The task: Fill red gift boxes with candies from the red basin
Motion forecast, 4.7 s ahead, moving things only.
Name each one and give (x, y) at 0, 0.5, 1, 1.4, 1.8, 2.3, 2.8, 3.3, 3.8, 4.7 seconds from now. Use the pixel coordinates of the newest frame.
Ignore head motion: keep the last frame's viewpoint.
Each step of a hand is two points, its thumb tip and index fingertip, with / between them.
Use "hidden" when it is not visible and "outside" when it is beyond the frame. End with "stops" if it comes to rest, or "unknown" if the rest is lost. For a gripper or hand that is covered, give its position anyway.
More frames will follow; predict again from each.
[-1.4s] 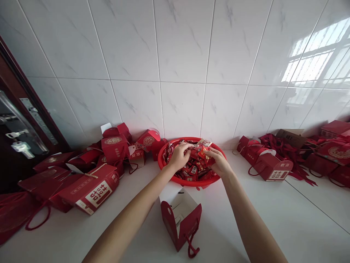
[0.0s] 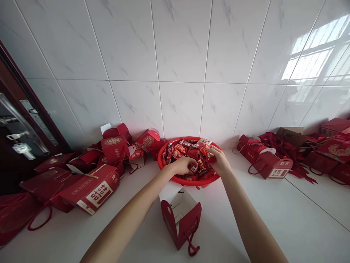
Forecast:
bunch of red wrapped candies: (205, 150) (206, 151) (208, 151) (208, 150) (208, 150) (205, 151) (203, 153) (200, 154) (195, 158) (186, 190)
small red and gold wrapped candy: hidden hidden hidden hidden hidden hidden (191, 148) (190, 151) (182, 194) hidden
left hand: (191, 174)/(198, 168) (188, 157)/(196, 154) (190, 162)/(197, 163) (195, 174)/(200, 174) (195, 158)/(198, 156) (191, 148)/(192, 153) (192, 149)/(194, 149) (193, 154)/(194, 148) (180, 194)/(185, 185) (160, 220)/(174, 197)
right hand: (204, 147)/(207, 149) (207, 146)/(208, 147) (207, 146)/(207, 147) (207, 146)/(208, 147) (207, 146)/(207, 146) (204, 147)/(204, 146) (200, 151)/(200, 146) (198, 153)/(197, 148) (192, 160)/(192, 154) (180, 202)/(186, 198)

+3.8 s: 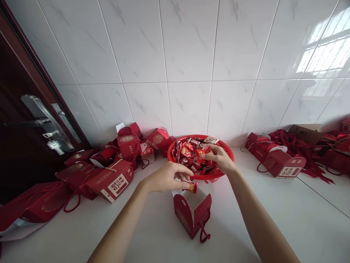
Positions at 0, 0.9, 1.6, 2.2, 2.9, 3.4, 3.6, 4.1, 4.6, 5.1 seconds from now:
red gift box with red cord handle: (192, 210) (193, 212) (194, 212) (194, 212) (191, 227) (196, 233) (196, 234) (194, 233) (192, 231) (195, 216)
bunch of red wrapped candies: (203, 154) (195, 184) (196, 191) (189, 208) (189, 208) hidden hidden hidden hidden hidden
left hand: (189, 187)/(193, 179) (172, 209)/(184, 190) (174, 212)/(181, 188) (173, 213)/(180, 187) (171, 230)/(174, 200) unknown
right hand: (201, 156)/(200, 150) (189, 193)/(195, 190) (189, 184)/(192, 181) (197, 179)/(199, 177) (204, 201)/(209, 192) (202, 204)/(203, 200) (206, 207)/(206, 205) (208, 230)/(206, 224) (209, 214)/(205, 209) (211, 205)/(211, 199)

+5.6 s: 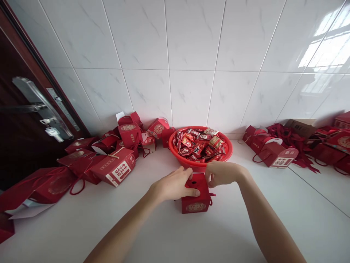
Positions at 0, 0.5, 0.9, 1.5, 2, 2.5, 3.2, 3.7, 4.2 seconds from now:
red gift box with red cord handle: (195, 195) (195, 195) (195, 194) (196, 190) (198, 190) (199, 190) (195, 189) (207, 191) (210, 190)
left hand: (199, 193)/(190, 185) (200, 195)/(189, 184) (200, 194)/(188, 182) (196, 169)/(196, 160) (186, 191)/(193, 190) (193, 167)/(190, 172) (199, 161)/(199, 158) (209, 190)/(205, 165) (212, 193)/(209, 165)
right hand: (212, 185)/(211, 190) (208, 187)/(208, 185) (206, 172)/(209, 164) (207, 169)/(205, 160) (205, 172)/(199, 165) (205, 162)/(203, 160) (199, 163)/(195, 152) (203, 169)/(196, 158) (214, 165)/(210, 166)

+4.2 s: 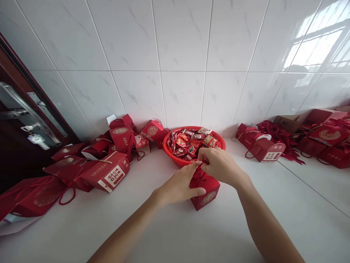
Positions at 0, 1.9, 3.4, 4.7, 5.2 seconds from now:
red gift box with red cord handle: (205, 188) (278, 160) stops
red gift box with white double-happiness label: (105, 173) (105, 173) (131, 179) (186, 204) (186, 203)
left hand: (207, 192)/(204, 165) (194, 175)/(196, 164) (147, 172)/(145, 147) (179, 169)/(182, 170) (178, 180)/(185, 188)
right hand: (207, 164)/(204, 165) (274, 144)/(271, 147) (193, 200)/(202, 207) (193, 207)/(199, 201) (204, 202)/(206, 196)

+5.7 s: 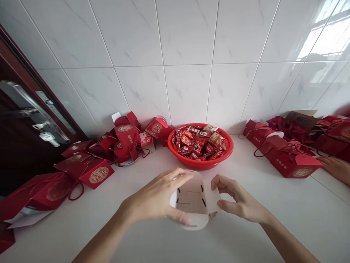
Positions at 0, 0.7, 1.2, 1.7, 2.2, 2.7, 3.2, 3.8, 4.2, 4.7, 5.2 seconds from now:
red gift box with white double-happiness label: (192, 200) (191, 198) (188, 198) (191, 193) (196, 190) stops
bunch of flat red candy packets: hidden hidden hidden hidden hidden hidden hidden (210, 138) (215, 130) (211, 139) (213, 132)
orange-red wrapped candy: hidden hidden hidden hidden hidden hidden hidden (198, 152) (196, 147) (200, 140) hidden
left hand: (190, 224)/(194, 175) (187, 226)/(199, 173) (183, 225)/(195, 173) (191, 218)/(195, 178) (202, 211)/(194, 172) (198, 191)/(194, 168) (191, 154)/(193, 150) (199, 162)/(202, 158) (198, 154)/(201, 149) (200, 146)/(202, 142) (198, 152)/(199, 151)
right hand: (219, 204)/(216, 194) (215, 209)/(214, 193) (213, 209)/(212, 193) (212, 195)/(211, 185) (215, 180)/(214, 178) (221, 153)/(218, 152) (207, 148)/(213, 150) (210, 136)/(212, 139) (217, 127)/(216, 130) (206, 140)/(205, 135) (213, 136)/(215, 132)

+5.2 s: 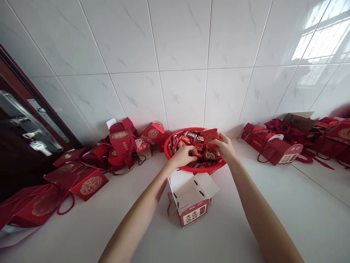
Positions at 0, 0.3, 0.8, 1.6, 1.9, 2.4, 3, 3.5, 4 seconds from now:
left hand: (196, 158)/(197, 157) (201, 167)/(204, 167) (206, 167)/(200, 168) (203, 149)/(202, 153) (199, 141)/(198, 145) (193, 141)/(199, 137) (199, 154)/(206, 155) (198, 168)/(204, 168) (199, 167)/(204, 168)

